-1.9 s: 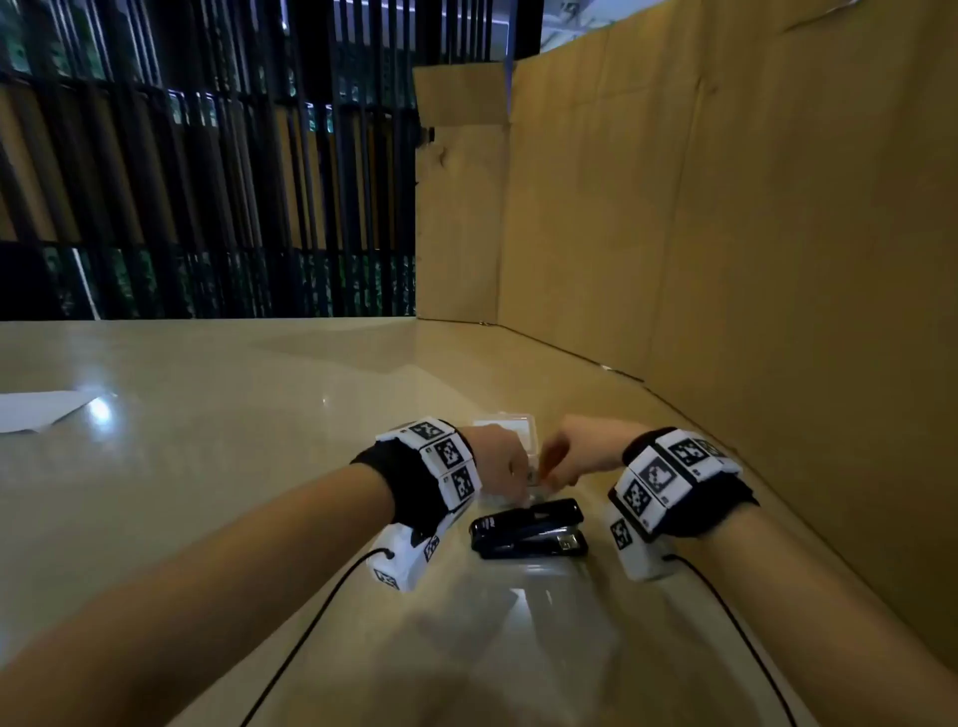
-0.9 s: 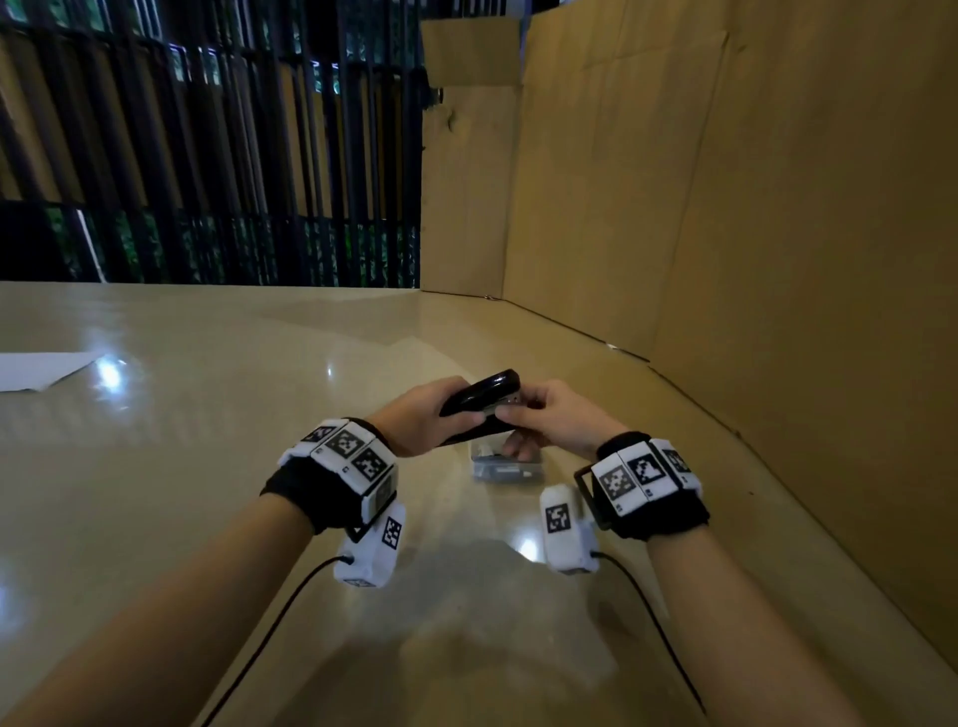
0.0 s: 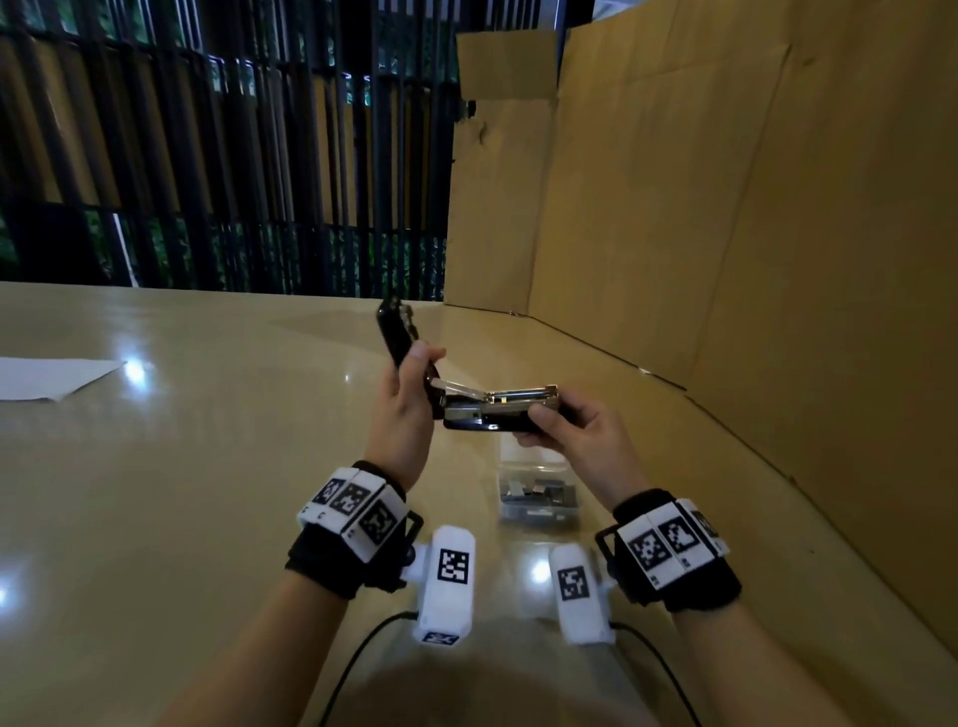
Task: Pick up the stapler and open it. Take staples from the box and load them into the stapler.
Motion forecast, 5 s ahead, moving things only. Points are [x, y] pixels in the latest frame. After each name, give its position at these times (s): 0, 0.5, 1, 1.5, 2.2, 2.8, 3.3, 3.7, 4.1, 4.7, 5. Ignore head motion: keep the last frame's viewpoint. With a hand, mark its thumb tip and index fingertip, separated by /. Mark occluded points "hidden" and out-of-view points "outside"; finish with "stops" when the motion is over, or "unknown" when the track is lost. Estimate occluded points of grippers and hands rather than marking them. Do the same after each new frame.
black stapler: [464, 402] [465, 381] [438, 392] [412, 393] [410, 386] [416, 382] [411, 383] [410, 384] [407, 383] [387, 373] [382, 369]
silver staple strip: hidden hidden hidden hidden hidden [490, 390] [488, 396] [486, 403] [486, 398] [456, 406] [467, 406]
left hand: [425, 338]/[450, 353] [385, 350]/[454, 353] [396, 363]/[432, 375] [375, 364]/[405, 374] [369, 357]/[412, 369] [371, 348]/[419, 366] [369, 346]/[417, 369] [368, 346]/[418, 366] [362, 347]/[414, 367] [339, 334]/[381, 354] [358, 337]/[371, 349]
right hand: [530, 412]/[523, 404] [569, 403]/[547, 385] [534, 417]/[531, 399] [508, 476]/[536, 458] [520, 431]/[544, 445] [497, 391]/[498, 388] [496, 397]/[497, 394] [495, 406]/[493, 399] [488, 401]/[477, 376] [458, 427]/[448, 401] [453, 426]/[451, 368]

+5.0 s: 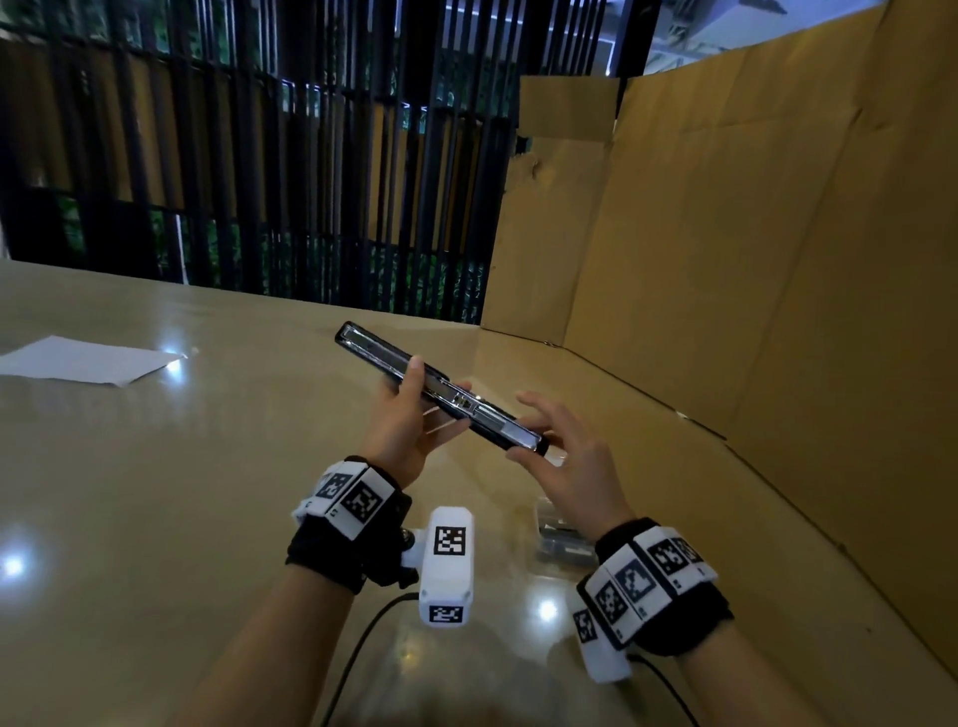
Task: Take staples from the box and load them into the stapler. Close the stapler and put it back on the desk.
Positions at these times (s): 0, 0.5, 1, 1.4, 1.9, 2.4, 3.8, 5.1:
black stapler: [442, 390] [425, 372] [422, 368] [424, 368] [438, 373] [435, 368] [442, 369] [437, 412]
silver staple strip: hidden hidden hidden hidden [523, 393] [492, 405] [505, 423] [493, 424]
left hand: [420, 356]/[432, 369] [408, 341]/[417, 355] [405, 340]/[416, 351] [407, 337]/[417, 348] [424, 340]/[429, 350] [423, 338]/[427, 346] [435, 342]/[435, 339] [417, 380]/[431, 390]
right hand: [505, 453]/[510, 395] [576, 485]/[579, 489] [559, 525]/[576, 504] [570, 514]/[586, 505] [524, 399]/[533, 412] [496, 416]/[501, 425] [506, 425]/[520, 433] [500, 399]/[502, 435]

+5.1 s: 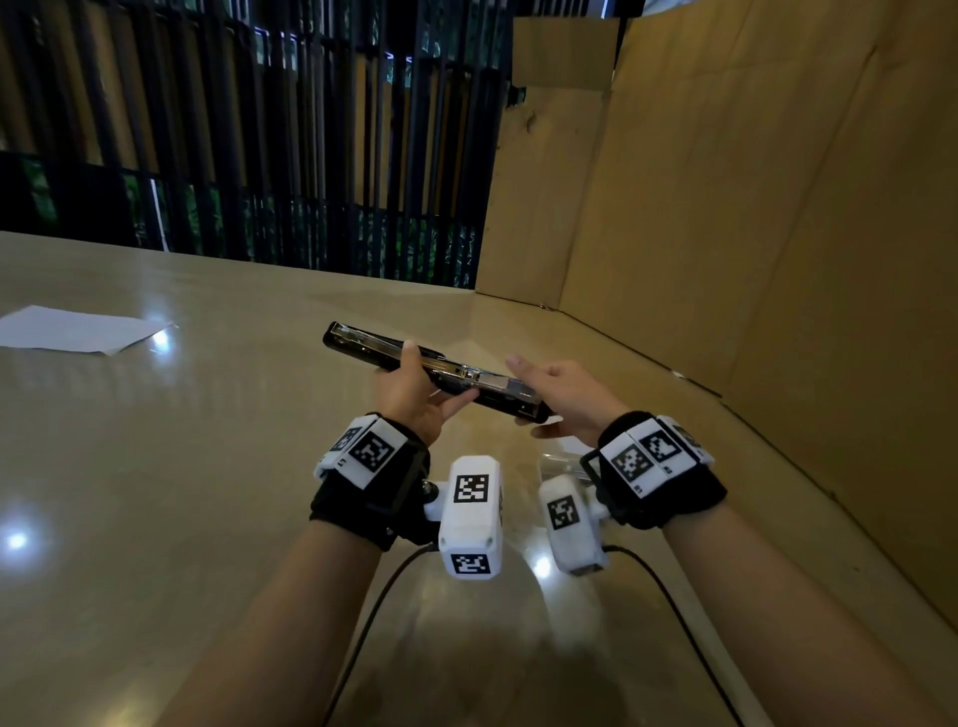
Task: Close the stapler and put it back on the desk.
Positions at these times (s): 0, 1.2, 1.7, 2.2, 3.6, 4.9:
black stapler: [439, 372] [447, 371] [455, 371] [453, 372] [444, 381] [460, 373]
silver staple strip: [495, 382] [495, 377] [506, 383] [507, 387] [504, 385] [518, 375]
left hand: [417, 339]/[431, 350] [418, 335]/[442, 354] [423, 333]/[443, 353] [424, 333]/[440, 353] [421, 353]/[432, 365] [433, 345]/[450, 356]
right hand: [503, 356]/[504, 393] [504, 383]/[513, 397] [515, 390]/[525, 404] [518, 398]/[523, 413] [531, 403]/[515, 366] [546, 387]/[531, 367]

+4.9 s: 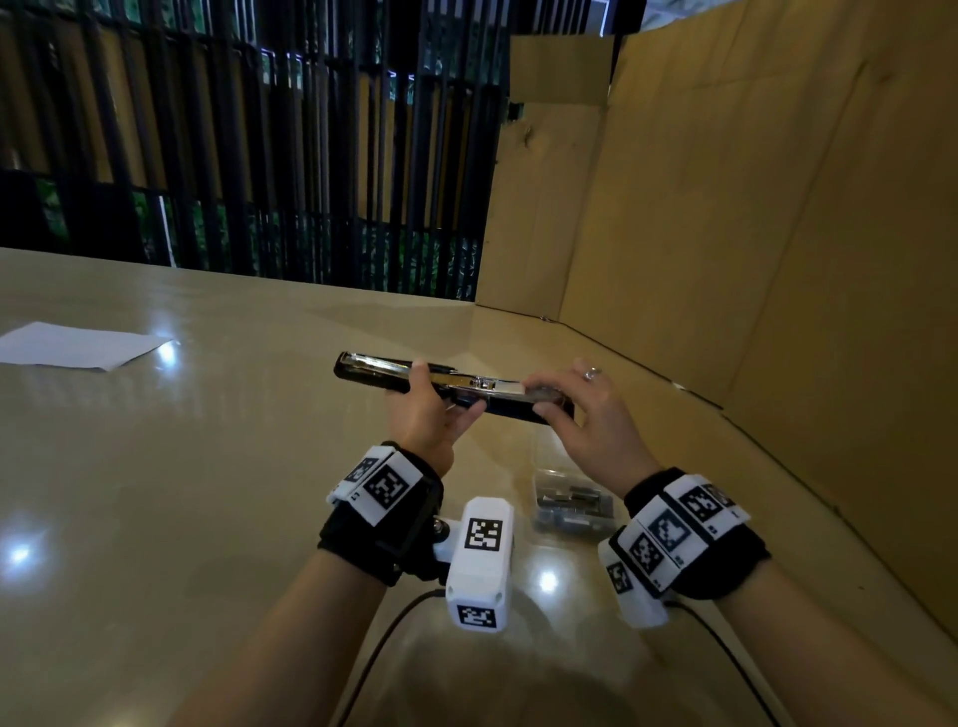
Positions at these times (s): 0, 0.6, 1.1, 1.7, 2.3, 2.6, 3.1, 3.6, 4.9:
black stapler: [452, 387] [471, 398] [483, 425] [535, 412] [497, 427] [514, 409] [511, 356] [492, 361] [490, 354]
left hand: [425, 359]/[443, 370] [431, 377]/[471, 417] [542, 397]/[530, 387] [542, 400]/[549, 405] [540, 409]/[536, 416] [562, 400]/[548, 397] [506, 316]/[417, 326] [487, 294]/[503, 305] [478, 287]/[498, 304]
right hand: [538, 401]/[522, 381] [561, 388]/[559, 386] [561, 402]/[562, 395] [557, 397]/[555, 388] [563, 413]/[544, 398] [578, 387]/[561, 396] [578, 398]/[564, 396] [512, 414]/[509, 423] [510, 420]/[502, 419]

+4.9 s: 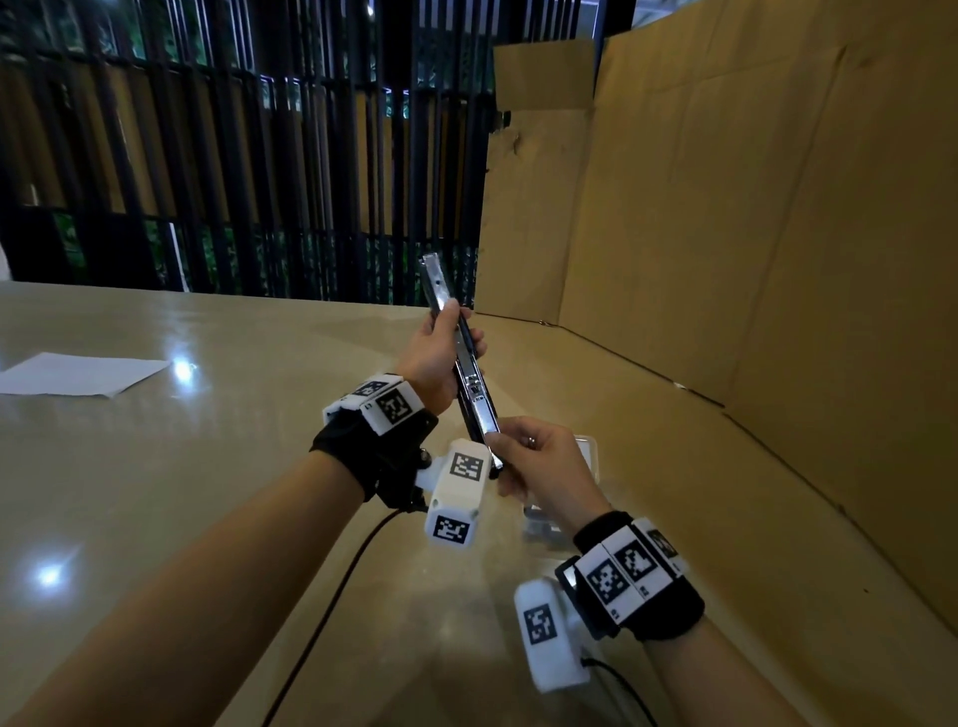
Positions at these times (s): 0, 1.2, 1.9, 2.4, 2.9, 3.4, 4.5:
black stapler: [465, 367] [495, 392] [542, 396] [524, 405] [457, 465] [558, 564] [571, 577]
left hand: [452, 301]/[472, 317] [470, 356]/[462, 346] [528, 395]/[547, 352] [511, 404]/[524, 374] [451, 462]/[464, 441] [557, 562]/[568, 522] [544, 521]/[539, 511]
right hand: [488, 433]/[481, 432] [559, 407]/[562, 387] [584, 365]/[564, 375] [562, 380]/[547, 390] [561, 400]/[551, 415] [607, 386]/[592, 403] [615, 389]/[601, 407]

